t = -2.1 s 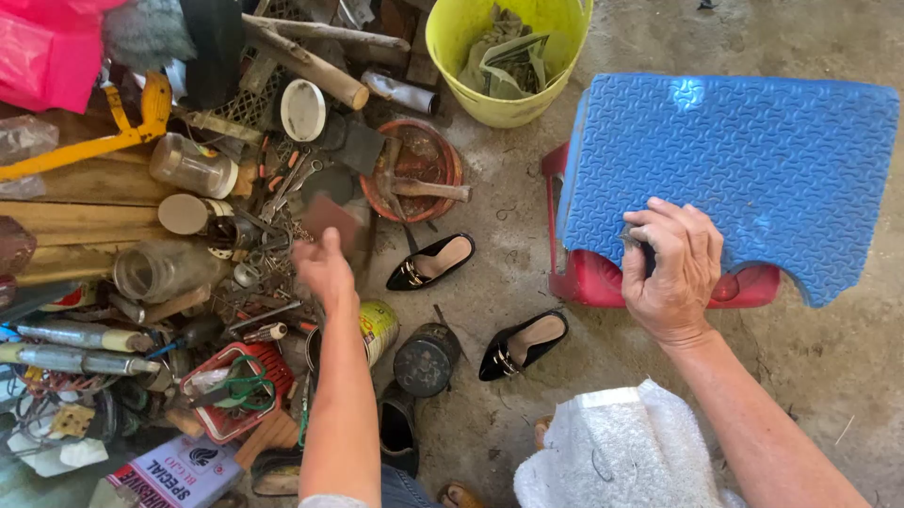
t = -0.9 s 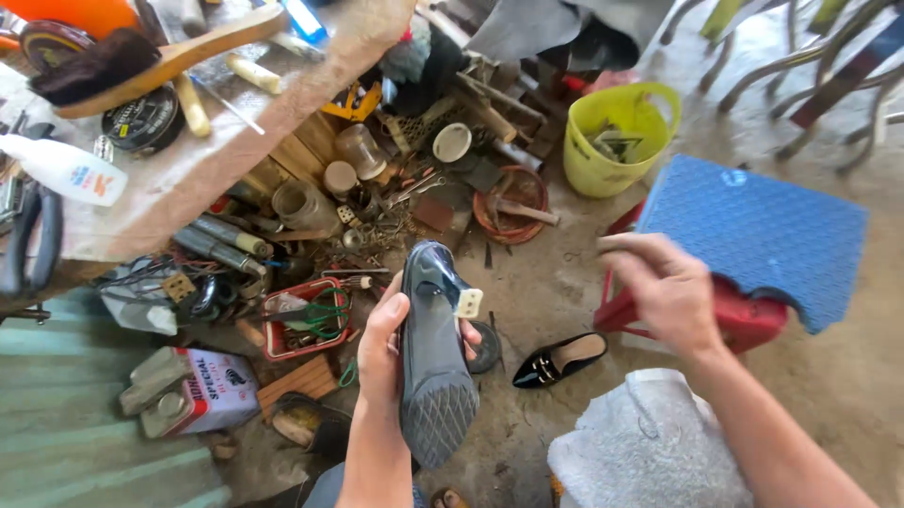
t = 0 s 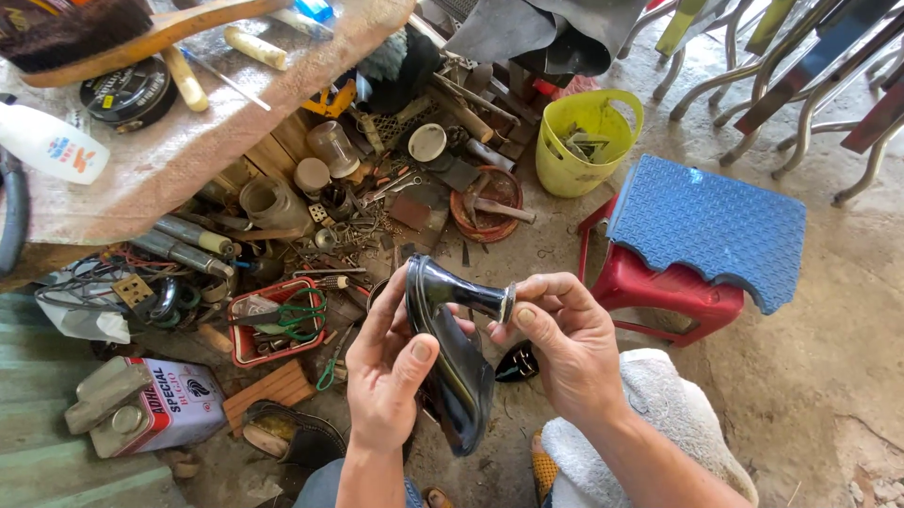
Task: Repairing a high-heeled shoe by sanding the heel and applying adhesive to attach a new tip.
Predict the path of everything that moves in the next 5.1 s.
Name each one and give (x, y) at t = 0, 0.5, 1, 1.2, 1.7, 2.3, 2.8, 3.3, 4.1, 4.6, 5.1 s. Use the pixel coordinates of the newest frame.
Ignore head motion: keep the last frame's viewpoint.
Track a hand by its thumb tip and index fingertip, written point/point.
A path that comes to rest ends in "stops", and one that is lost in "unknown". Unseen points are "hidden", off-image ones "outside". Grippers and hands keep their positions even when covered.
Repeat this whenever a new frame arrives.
black high-heeled shoe: (449, 353) (465, 362) (466, 366) (466, 368) (465, 355) (479, 332) (515, 357) (525, 369) (465, 321) (470, 356) (473, 366)
small dark rubber heel tip: (511, 302) (513, 297) (514, 292) (515, 291) (516, 292) (530, 285) (561, 294) (555, 293) (518, 278) stops
left hand: (426, 344)/(410, 273) (434, 310)/(456, 282) (439, 303)/(461, 285) (438, 301)/(460, 284) (438, 316)/(444, 274) (499, 375)/(430, 312) (529, 392)/(520, 380) (561, 400)/(530, 374) (473, 331)/(428, 265) (447, 299)/(470, 299) (451, 290)/(488, 308)
right hand: (520, 313)/(521, 296) (527, 303)/(533, 269) (527, 301)/(523, 279) (528, 300)/(527, 279) (527, 297)/(544, 284) (536, 309)/(539, 291) (568, 313)/(567, 294) (569, 305)/(563, 294) (526, 283)/(525, 281) (523, 289)/(522, 270) (525, 281)/(525, 265)

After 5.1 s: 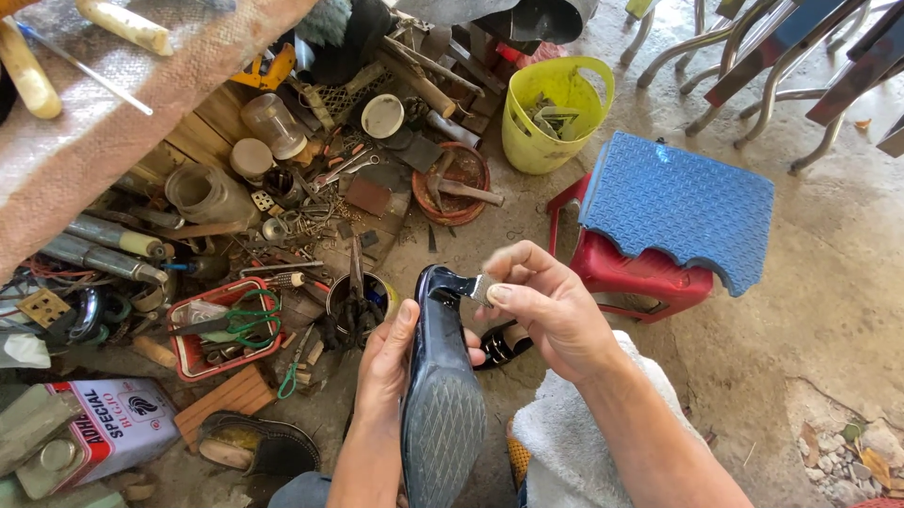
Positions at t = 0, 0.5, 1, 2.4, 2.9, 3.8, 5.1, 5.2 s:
black high-heeled shoe: (441, 384) (426, 381) (423, 372) (420, 367) (431, 369) (474, 404) (417, 394) (421, 395)
small dark rubber heel tip: (484, 288) (474, 288) (466, 294) (480, 295) (485, 293) (514, 310) (477, 318) (477, 314)
left hand: (412, 305)/(454, 319) (400, 306)/(440, 319) (391, 311)/(426, 308) (440, 374)/(371, 305) (476, 396)/(390, 350) (522, 437)/(531, 432) (405, 357)/(393, 293) (402, 345)/(417, 308)
right hand: (493, 295)/(493, 274) (484, 293)/(487, 281) (475, 297)/(473, 274) (488, 302)/(481, 288) (494, 316)/(499, 305) (533, 327)/(534, 315) (482, 322)/(485, 301) (483, 322)/(469, 292)

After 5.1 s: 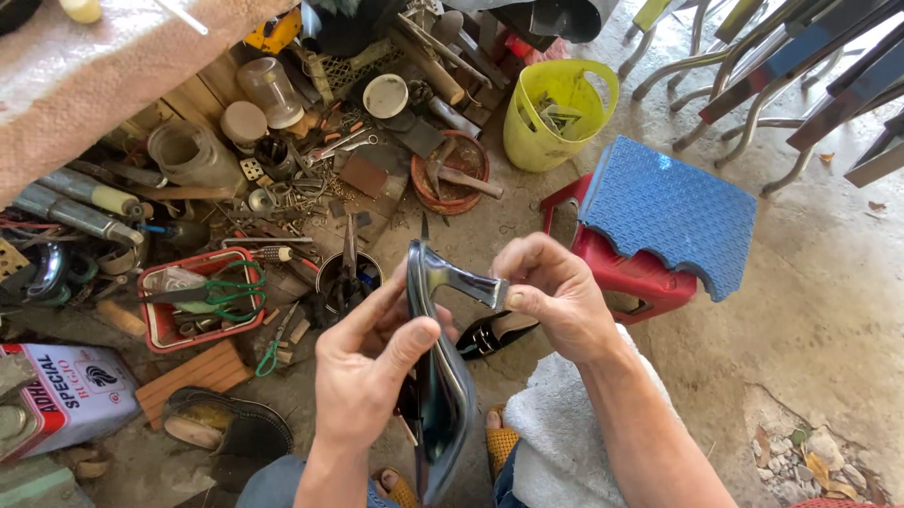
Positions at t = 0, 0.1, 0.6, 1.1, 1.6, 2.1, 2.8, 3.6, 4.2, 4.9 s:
black high-heeled shoe: (438, 367) (442, 368) (431, 378) (429, 383) (441, 355) (443, 322) (443, 318) (441, 318) (429, 375) (434, 359)
small dark rubber heel tip: (503, 295) (505, 291) (501, 279) (503, 273) (497, 263) (502, 258) (515, 259) (499, 256) (500, 270) (502, 276)
left hand: (431, 328)/(416, 265) (429, 316)/(437, 282) (424, 285)/(441, 310) (434, 277)/(465, 320) (432, 290)/(433, 279) (463, 322)/(410, 256) (488, 348)/(416, 307) (460, 326)/(399, 263) (431, 283)/(461, 317) (436, 305)/(444, 281)
right hand: (512, 298)/(510, 280) (514, 297)/(496, 269) (511, 286)/(509, 269) (513, 277)/(514, 265) (505, 270)/(516, 261) (510, 268)/(506, 261) (523, 283)/(531, 272) (517, 272)/(507, 264) (506, 267)/(509, 255) (509, 276)/(523, 264)

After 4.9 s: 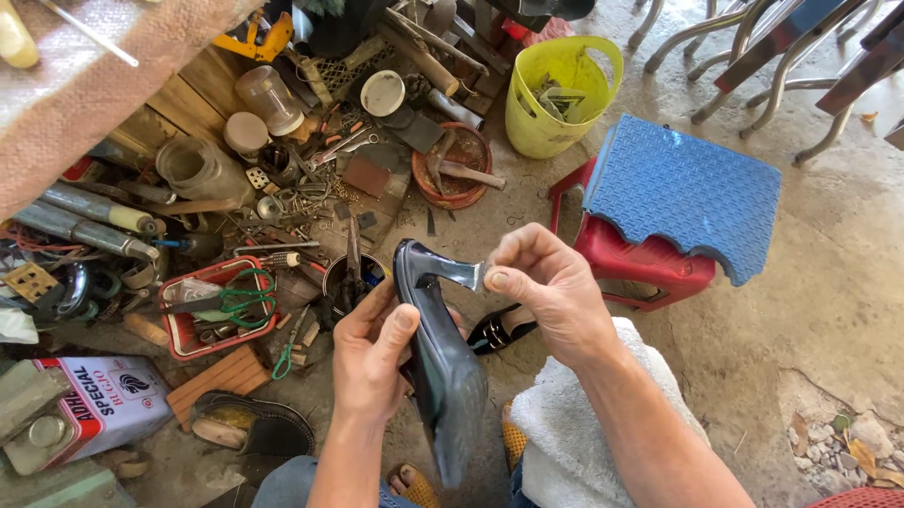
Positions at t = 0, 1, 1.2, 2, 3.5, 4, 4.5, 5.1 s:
black high-heeled shoe: (441, 356) (435, 352) (559, 404) (652, 408) (659, 454) stops
reddish-brown sanding pad: (366, 176) (366, 176) (366, 176) (366, 176) (366, 176) (397, 203) (443, 194) (610, 352)
small dark rubber heel tip: (482, 277) (512, 293) (600, 368) (765, 335) hidden hidden (792, 428) (649, 349)
left hand: (414, 311)/(426, 284) (496, 381)/(452, 295) (575, 438)/(574, 339) (570, 373)/(577, 336) (415, 208)/(382, 189) (399, 212)/(365, 181) (433, 199)/(421, 193) (582, 350)/(563, 319)
right hand: (487, 277)/(503, 263) (519, 320)/(531, 297) (602, 381)/(605, 376) (772, 357)/(773, 324) unknown

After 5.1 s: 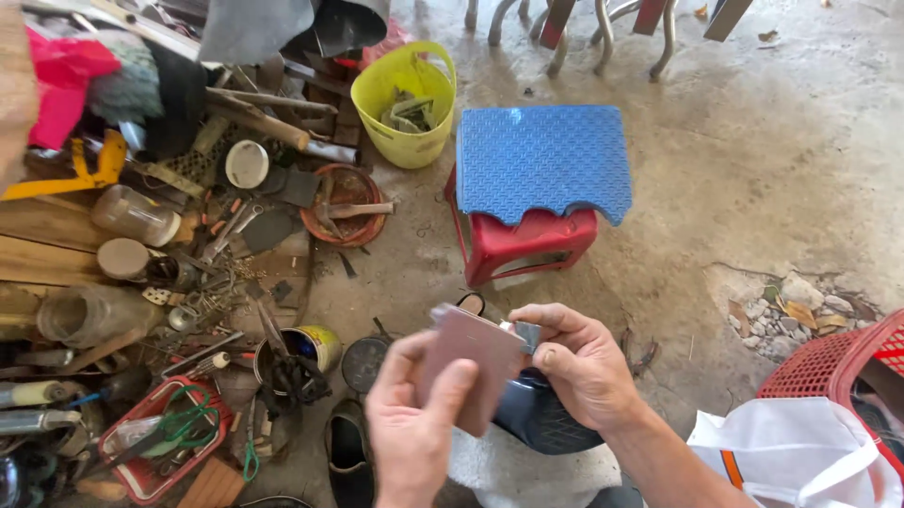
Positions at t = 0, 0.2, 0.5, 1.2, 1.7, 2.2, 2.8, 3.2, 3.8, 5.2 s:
reddish-brown sanding pad: (470, 367) (475, 363) (465, 371) (471, 391) (468, 386) (466, 393) (479, 396) (469, 386) (472, 394) (422, 375)
small dark rubber heel tip: (525, 336) (519, 365) (508, 378) (515, 334) (515, 342) (514, 348) (523, 348) (518, 349) (518, 351) (487, 386)
left hand: (463, 365)/(443, 340) (468, 355)/(454, 344) (459, 366)/(442, 349) (464, 376)/(444, 362) (458, 369)/(441, 357) (458, 381)/(441, 364) (469, 385)/(449, 369) (463, 378)/(443, 362) (464, 382)/(442, 367) (429, 375)/(405, 361)
right hand: (534, 354)/(515, 316) (520, 388)/(511, 350) (512, 400)/(502, 361) (518, 356)/(504, 319) (516, 364)/(502, 326) (520, 362)/(504, 327) (539, 352)/(511, 331) (536, 358)/(511, 329) (526, 368)/(506, 331) (499, 408)/(482, 365)

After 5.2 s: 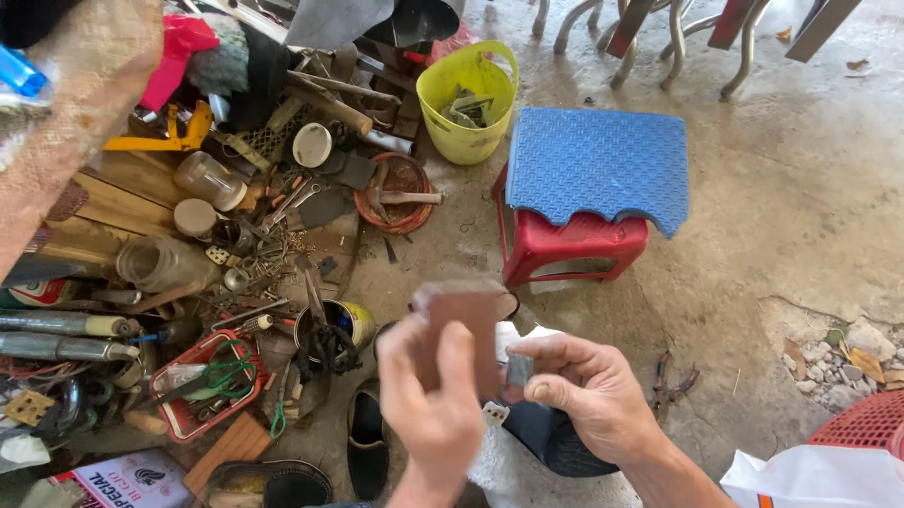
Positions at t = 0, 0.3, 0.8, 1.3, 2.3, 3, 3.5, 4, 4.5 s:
black high-heeled shoe: (548, 435) (548, 435) (548, 435) (566, 410) (534, 393) (565, 367) (551, 375) (544, 383) (533, 380)
reddish-brown sanding pad: (460, 336) (346, 314) (398, 342) (402, 344) (397, 341) (429, 361) (469, 386) (502, 367) (489, 361)
small dark rubber heel tip: (518, 370) (554, 352) (585, 343) (573, 320) (542, 362) hidden hidden hidden hidden
left hand: (465, 343)/(443, 327) (332, 317)/(325, 316) (392, 346)/(362, 339) (526, 379)/(517, 347) (400, 338)/(376, 335) unknown
right hand: (528, 392)/(515, 349) (556, 376)/(558, 329) (589, 367)/(590, 320) (575, 344)/(572, 298) (540, 386)/(535, 351) (570, 380)/(547, 352) (559, 371)/(555, 348) (540, 376)/(539, 354) (534, 376)/(533, 353)

